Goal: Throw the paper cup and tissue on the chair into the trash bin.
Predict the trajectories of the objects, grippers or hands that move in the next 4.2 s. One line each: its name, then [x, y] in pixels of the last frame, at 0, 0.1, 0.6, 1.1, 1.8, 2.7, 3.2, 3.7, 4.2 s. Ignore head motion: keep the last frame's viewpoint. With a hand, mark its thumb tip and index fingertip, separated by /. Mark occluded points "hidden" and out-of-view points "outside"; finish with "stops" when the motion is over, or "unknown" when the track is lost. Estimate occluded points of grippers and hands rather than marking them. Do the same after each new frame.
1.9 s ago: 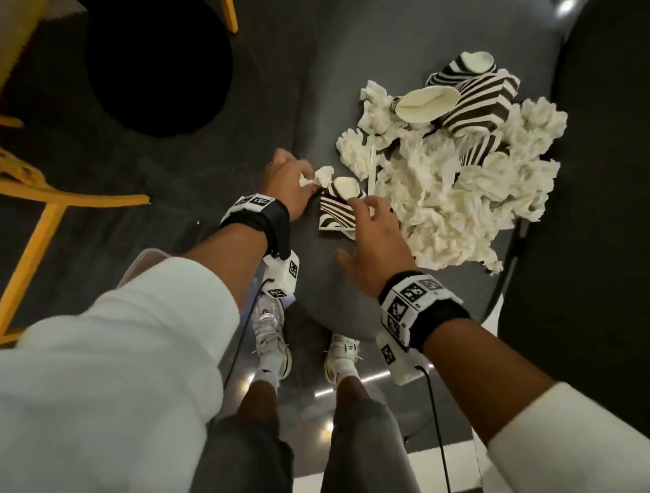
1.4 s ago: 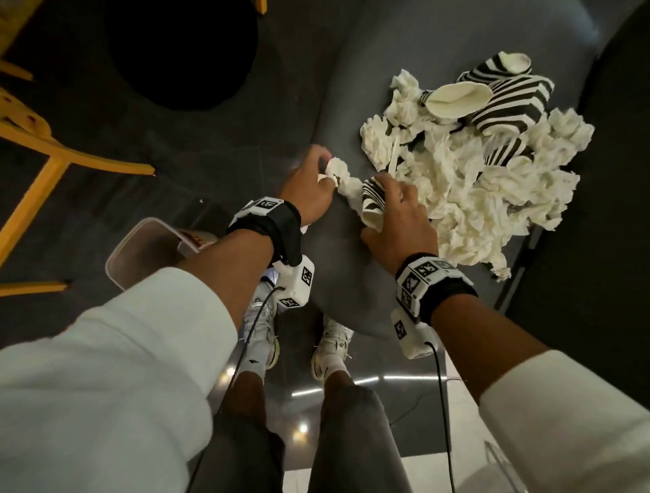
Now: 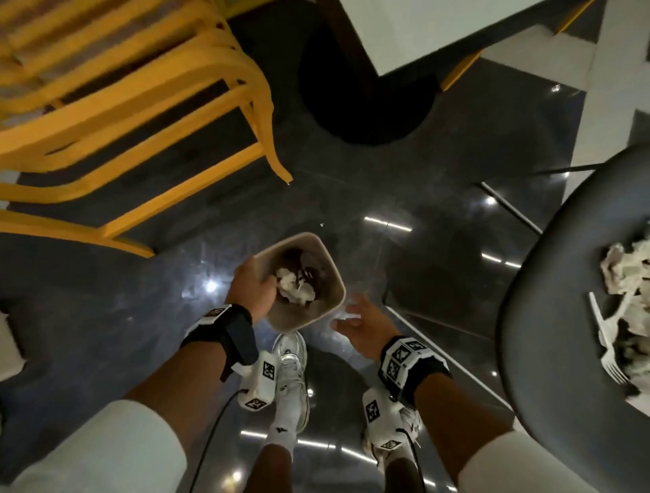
crumpled white tissue: [622, 268] [622, 268] [622, 268] [643, 269] [631, 275] [283, 278] [287, 269] hidden hidden
large zebra-striped paper cup: outside outside outside outside outside [342, 282] [311, 274] [303, 273] [295, 271]
white plastic fork and spoon: [609, 333] [609, 333] [609, 333] [609, 333] [609, 333] [609, 333] [609, 333] [609, 333] [611, 351]
left hand: [269, 279]/[272, 272] [286, 277]/[289, 275] [590, 298]/[602, 290] [640, 295]/outside [643, 281]/[643, 288] [297, 278]/[293, 278] [306, 278]/[292, 258] [438, 267]/[446, 255] [610, 345]/[638, 339]
right hand: [334, 322]/[341, 299] [361, 320]/[360, 307] [635, 349]/[624, 335] outside outside [353, 301]/[362, 283] [318, 308]/[330, 284] [490, 295]/[485, 289] outside

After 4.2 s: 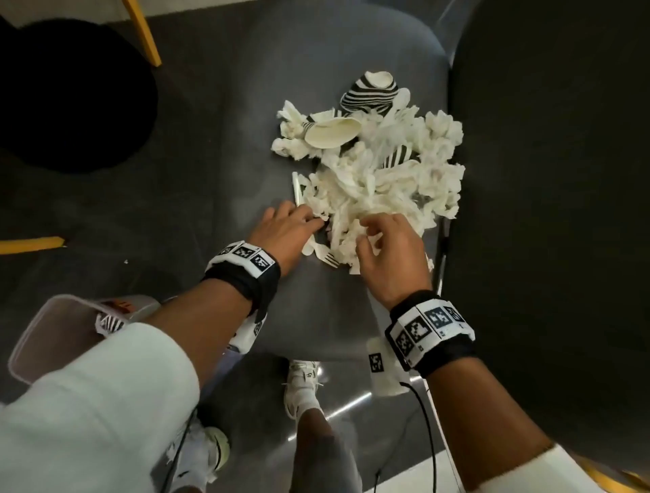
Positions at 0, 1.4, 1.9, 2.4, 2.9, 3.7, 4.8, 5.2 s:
white plastic fork and spoon: [313, 244] [145, 243] [80, 286] [14, 357] hidden hidden hidden hidden
large white tissue wad: [350, 208] [290, 217] [168, 276] [100, 347] [100, 327] [100, 327] [100, 327] hidden
small white tissue piece: hidden [274, 191] [274, 191] [274, 191] [274, 191] [265, 182] [72, 292] [44, 360]
zebra-striped paper cup: [331, 131] [331, 131] [331, 131] [331, 131] [331, 131] [331, 131] [82, 271] [33, 344]
left hand: [298, 243]/[323, 222] [127, 262]/[131, 262] [65, 309]/[73, 306] [22, 390]/[27, 387] [10, 365]/[23, 368] [279, 226]/[286, 189] [63, 290]/[59, 297] [4, 355]/[8, 347]
right hand: [360, 236]/[363, 222] [256, 163]/[271, 161] [86, 270]/[98, 267] [18, 358]/[51, 340] [46, 345]/[60, 346] [321, 172]/[323, 157] [67, 287]/[85, 252] [19, 377]/[68, 333]

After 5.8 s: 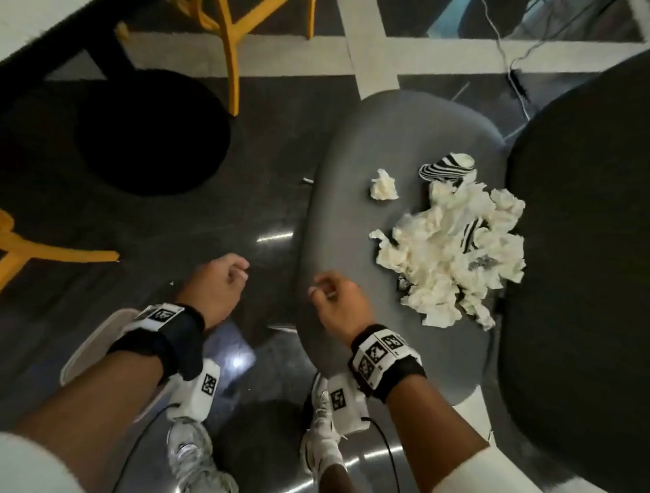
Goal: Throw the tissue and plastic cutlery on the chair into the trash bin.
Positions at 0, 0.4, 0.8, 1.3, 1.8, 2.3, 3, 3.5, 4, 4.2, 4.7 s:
small white tissue ball: [384, 186] [389, 186] [376, 228] [335, 228] [230, 303] [121, 382] hidden hidden hidden hidden hidden
flattened zebra-striped paper cup: [448, 168] [448, 168] [440, 167] [421, 164] [227, 277] [154, 344] [154, 344] hidden hidden hidden hidden
crushed zebra-striped paper cup: [471, 235] [471, 235] [471, 235] [471, 235] [471, 235] [471, 235] [471, 235] [452, 239] [438, 237] [438, 224] [430, 200]
large white tissue wad: [493, 229] [493, 229] [493, 229] [493, 229] [493, 229] [493, 229] [493, 229] [483, 230] [452, 218] [460, 216] [490, 207]
left hand: [240, 274]/[248, 269] [378, 207]/[386, 181] [378, 223]/[383, 225] [324, 215]/[333, 221] [177, 331]/[182, 322] [89, 381]/[86, 379] [450, 247]/[452, 232] [456, 253]/[451, 224] [439, 242]/[436, 230] [443, 226]/[435, 214] [437, 208]/[435, 199]
right hand: [310, 291]/[312, 287] [438, 266]/[434, 263] [464, 193]/[468, 176] [439, 177]/[440, 156] [216, 296]/[217, 265] [162, 371]/[176, 351] [499, 251]/[499, 237] [483, 259]/[483, 241] [460, 237]/[468, 213] [470, 227]/[475, 226] [505, 207]/[506, 219]

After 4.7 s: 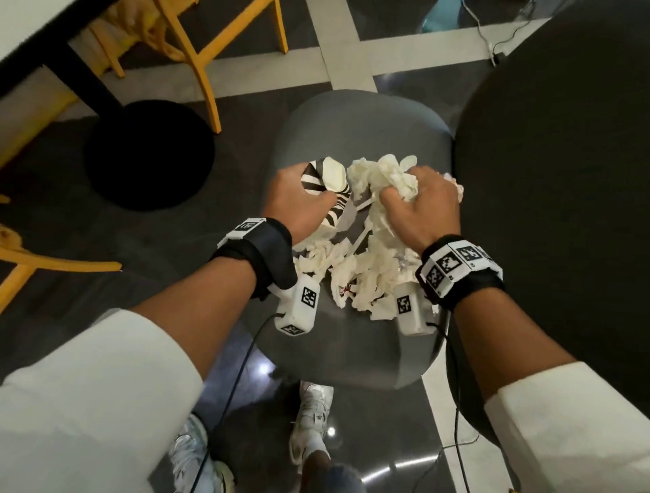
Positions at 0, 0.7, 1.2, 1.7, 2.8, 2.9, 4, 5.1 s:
crushed zebra-striped paper cup: [327, 186] [86, 302] [66, 348] [134, 337] stops
large white tissue wad: [389, 188] [104, 302] [66, 341] [77, 332] hidden hidden hidden hidden
white plastic spoon and fork: [406, 164] [406, 164] [406, 164] [406, 164] [406, 164] [406, 170] [158, 191] hidden
crumpled white tissue: [455, 189] hidden hidden hidden [433, 185] [432, 185] [212, 212] hidden
left hand: [331, 192]/[330, 185] [65, 307]/[68, 300] [45, 352]/[43, 347] [76, 351]/[91, 345] [382, 201]/[396, 169] [380, 204]/[402, 179] [161, 217]/[163, 220] [103, 332]/[113, 323]
right hand: [388, 186]/[398, 197] [96, 291]/[102, 285] [58, 358]/[73, 335] [136, 347]/[142, 351] [434, 191]/[449, 168] [432, 191]/[450, 163] [202, 204]/[210, 196] [144, 334]/[143, 330]

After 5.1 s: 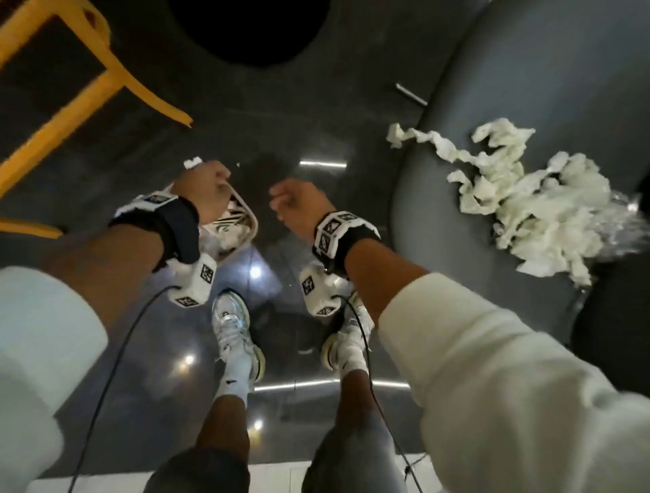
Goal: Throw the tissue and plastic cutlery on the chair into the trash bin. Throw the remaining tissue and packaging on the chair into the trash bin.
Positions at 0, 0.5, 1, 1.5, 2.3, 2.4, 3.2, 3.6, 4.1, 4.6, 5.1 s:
long twisted white tissue: [487, 165] [485, 160] [514, 182] [546, 144] [268, 128] [224, 141] [214, 212] [212, 209] stops
white plastic utensil: hidden hidden hidden [545, 171] [324, 70] [262, 81] hidden hidden hidden hidden hidden
clear plastic wrapper: [620, 224] [620, 224] [620, 224] [620, 224] [620, 224] [620, 224] [620, 224] [620, 224] [620, 224] [610, 168] [534, 139]
left hand: [222, 190]/[228, 183] [504, 195]/[505, 134] [546, 170]/[561, 170] [636, 111]/[627, 130] [264, 92]/[265, 100] [208, 103]/[206, 117] [203, 178]/[187, 177] [353, 125]/[352, 118] [616, 220]/[618, 199] [603, 171]/[620, 164] [525, 144]/[539, 144]
right hand: [277, 208]/[269, 202] [540, 166]/[524, 160] [571, 168]/[551, 153] [559, 168]/[550, 161] [351, 91]/[349, 84] [290, 107]/[288, 101] [264, 193]/[259, 182] [446, 143]/[436, 140] [630, 218]/outside outside/[645, 174] [590, 180]/[588, 166]

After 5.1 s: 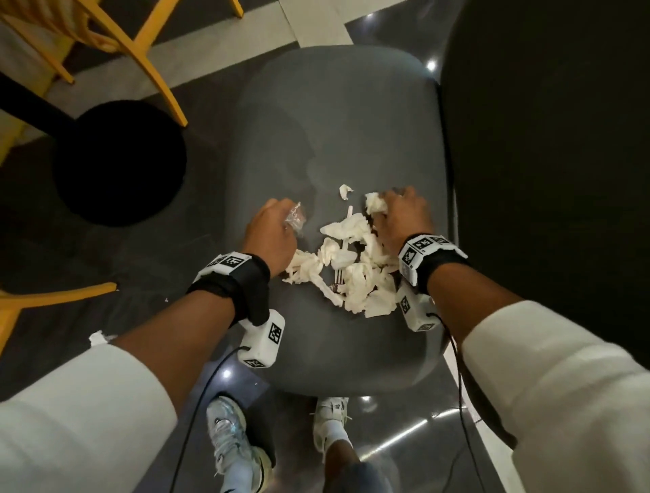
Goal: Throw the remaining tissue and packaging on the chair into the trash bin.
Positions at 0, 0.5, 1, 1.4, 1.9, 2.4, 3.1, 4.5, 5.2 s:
clear plastic wrapper: [295, 218] [193, 264] hidden hidden hidden hidden hidden hidden hidden
crumpled white tissue: [376, 203] [277, 187] [77, 385] [75, 403] hidden hidden hidden hidden hidden
crumpled white tissue: [305, 267] [305, 267] [305, 267] [305, 267] [305, 267] [321, 275] [280, 246] [35, 418] [48, 388]
white plastic fork: [342, 254] [342, 254] [342, 254] [342, 254] [342, 254] [342, 254] [348, 228] [88, 370] hidden
left hand: [283, 228]/[298, 220] [188, 277]/[200, 270] [65, 404]/[60, 375] [72, 418]/[57, 388] [148, 325]/[160, 312] [317, 294]/[329, 277] [287, 237]/[273, 240] [68, 423]/[62, 396] [174, 316]/[188, 307]
right hand: [380, 213]/[381, 198] [267, 201]/[291, 189] [75, 397]/[91, 377] [86, 407]/[103, 380] [193, 306]/[195, 300] [355, 241]/[341, 207] [358, 230]/[354, 219] [85, 414]/[107, 371] [221, 290]/[221, 291]

